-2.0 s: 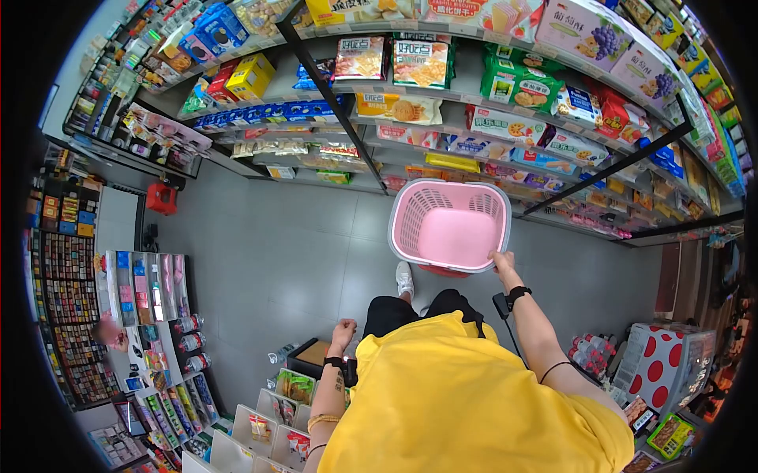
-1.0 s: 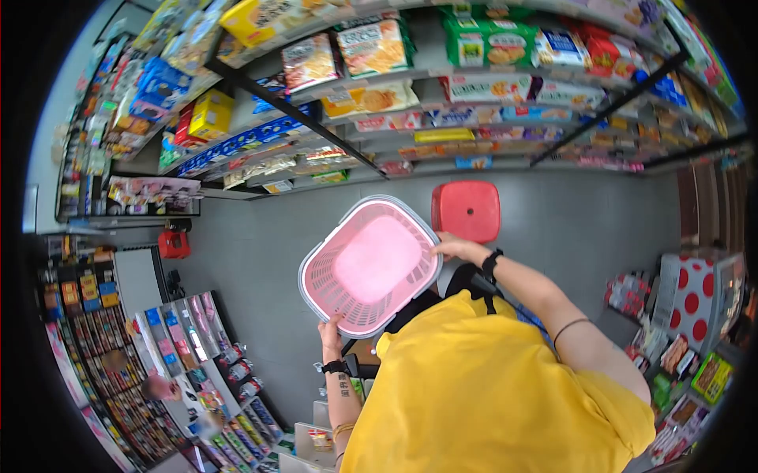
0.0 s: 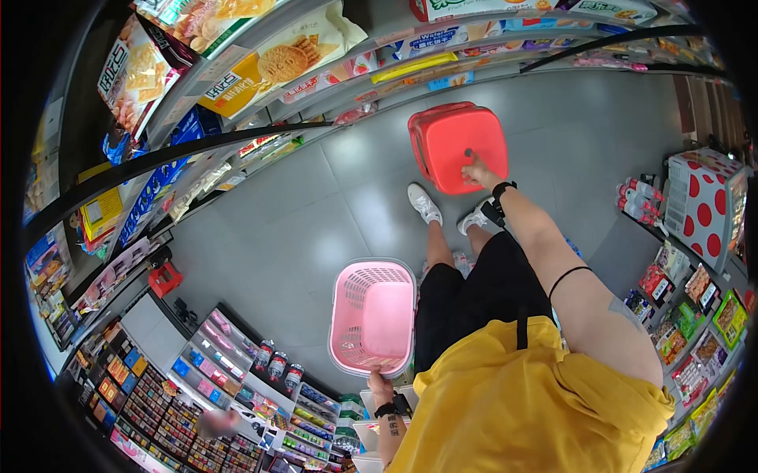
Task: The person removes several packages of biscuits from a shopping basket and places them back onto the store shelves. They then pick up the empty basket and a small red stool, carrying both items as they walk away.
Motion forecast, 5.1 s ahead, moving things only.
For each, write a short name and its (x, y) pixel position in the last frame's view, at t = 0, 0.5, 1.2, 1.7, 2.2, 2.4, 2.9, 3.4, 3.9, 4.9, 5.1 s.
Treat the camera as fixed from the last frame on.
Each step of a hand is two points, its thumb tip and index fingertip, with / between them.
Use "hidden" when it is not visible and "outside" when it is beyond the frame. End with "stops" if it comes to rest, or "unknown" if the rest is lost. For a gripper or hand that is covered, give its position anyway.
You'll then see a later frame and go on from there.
pink plastic shopping basket: (373, 317) (377, 312) (386, 308) (408, 276) (470, 209) (501, 186) (530, 144) (578, 192) (597, 207) (603, 194) (615, 189)
small red plastic stool: (458, 147) (463, 145) (524, 178) (622, 226) (659, 217) (670, 197) (679, 156) (662, 132) (646, 113) (637, 120) (638, 120)
left hand: (377, 367)/(376, 365) (382, 365)/(380, 360) (388, 353)/(384, 349) (401, 312)/(398, 310) (445, 255)/(436, 250) (477, 222)/(467, 217) (505, 188)/(492, 186) (556, 253)/(543, 252) (585, 273)/(574, 268) (591, 259)/(579, 254) (602, 250)/(591, 245)
right hand: (463, 169)/(471, 153) (458, 164)/(465, 152) (532, 179)/(529, 184) (609, 213)/(605, 217) (651, 206)/(650, 208) (664, 201)/(667, 206) (673, 164)/(673, 169) (656, 133)/(656, 136) (644, 124)/(642, 126) (638, 129)/(636, 130) (640, 128)/(637, 130)

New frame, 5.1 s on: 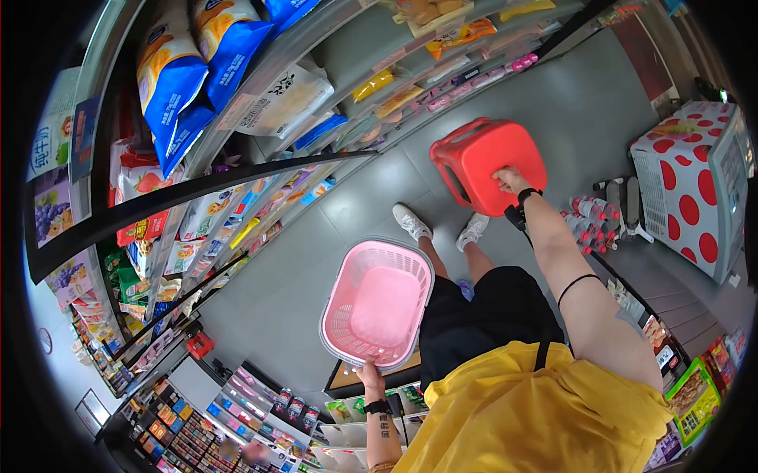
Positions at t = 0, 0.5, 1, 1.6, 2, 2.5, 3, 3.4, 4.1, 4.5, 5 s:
pink plastic shopping basket: (377, 304) (382, 286) (398, 269) (451, 217) (503, 179) (511, 163) stops
left hand: (373, 357)/(366, 351) (375, 346)/(366, 337) (384, 333)/(377, 323) (409, 288)/(403, 273) (460, 236)/(457, 225) (470, 221)/(464, 223) (368, 227)/(372, 241) (338, 253)/(341, 261) (342, 250)/(345, 244) (348, 249)/(347, 242) (346, 258)/(345, 253)
right hand: (493, 175)/(496, 175) (489, 171)/(492, 172) (486, 171)/(489, 173) (524, 255)/(523, 252) (546, 289)/(547, 286) (535, 325)/(536, 323) (549, 289)/(549, 295) (535, 262)/(532, 269) (522, 298)/(521, 298) (514, 305)/(512, 304) (515, 293)/(514, 292)

